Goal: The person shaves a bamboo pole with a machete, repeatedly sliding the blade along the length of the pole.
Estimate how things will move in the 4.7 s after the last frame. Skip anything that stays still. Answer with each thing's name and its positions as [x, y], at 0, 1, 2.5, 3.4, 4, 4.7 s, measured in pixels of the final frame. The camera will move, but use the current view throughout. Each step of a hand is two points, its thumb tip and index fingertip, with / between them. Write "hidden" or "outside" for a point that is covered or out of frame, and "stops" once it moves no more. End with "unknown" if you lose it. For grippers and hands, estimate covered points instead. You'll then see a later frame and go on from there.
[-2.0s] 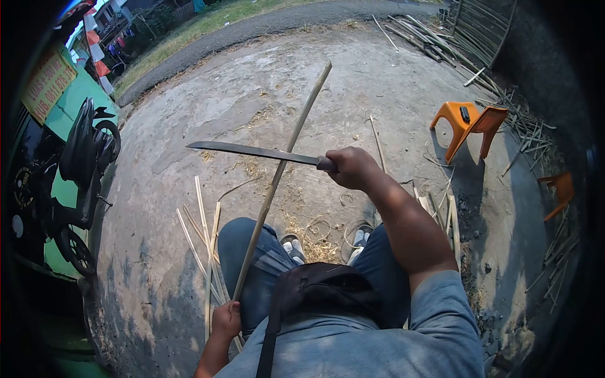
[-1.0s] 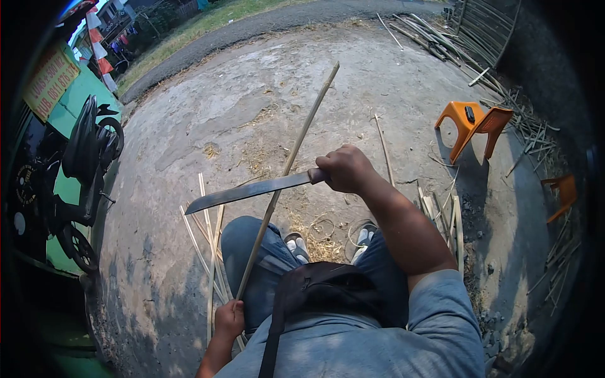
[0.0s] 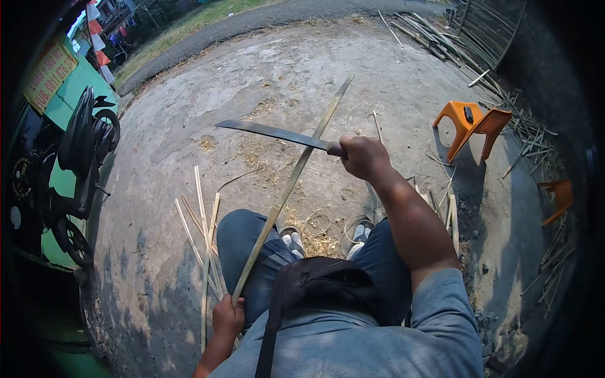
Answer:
machete: [282, 134] [250, 206] [245, 202] [258, 152] [249, 194] [246, 193]
long thin bamboo strip: [293, 180] [294, 174] [287, 173] stops
right hand: [342, 153]/[343, 153] [316, 178]/[320, 176] [311, 183]/[316, 180] [329, 159]/[331, 158] [317, 174]/[321, 172] [316, 174]/[322, 173]

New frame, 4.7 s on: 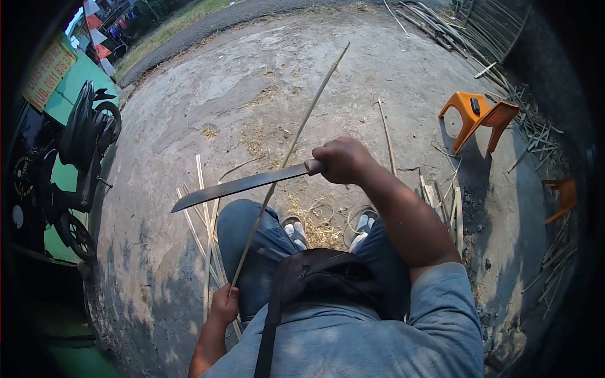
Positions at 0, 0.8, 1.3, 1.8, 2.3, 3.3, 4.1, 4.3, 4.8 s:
machete: [246, 183] [263, 128] [250, 182] [262, 143] [271, 119] [245, 188] [241, 197] [253, 152] [244, 179]
right hand: [319, 163]/[325, 162] [333, 144]/[336, 145] [324, 166]/[324, 163] [334, 159]/[331, 157] [334, 143]/[335, 143] [319, 174]/[320, 171] [312, 176]/[317, 173] [324, 157]/[327, 156] [316, 170]/[321, 168]

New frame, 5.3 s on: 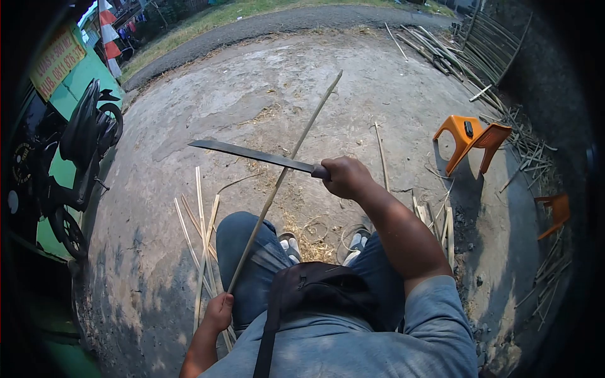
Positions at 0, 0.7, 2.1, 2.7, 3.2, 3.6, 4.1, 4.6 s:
machete: [260, 156] [267, 147] [275, 136] [245, 199] [260, 154] [252, 186] [261, 157] [273, 142]
right hand: [325, 175]/[325, 174] [330, 168]/[330, 168] [336, 164]/[335, 163] [319, 186]/[320, 184] [328, 172]/[328, 171] [320, 178]/[326, 178] [327, 175]/[328, 174] [332, 164]/[334, 165]

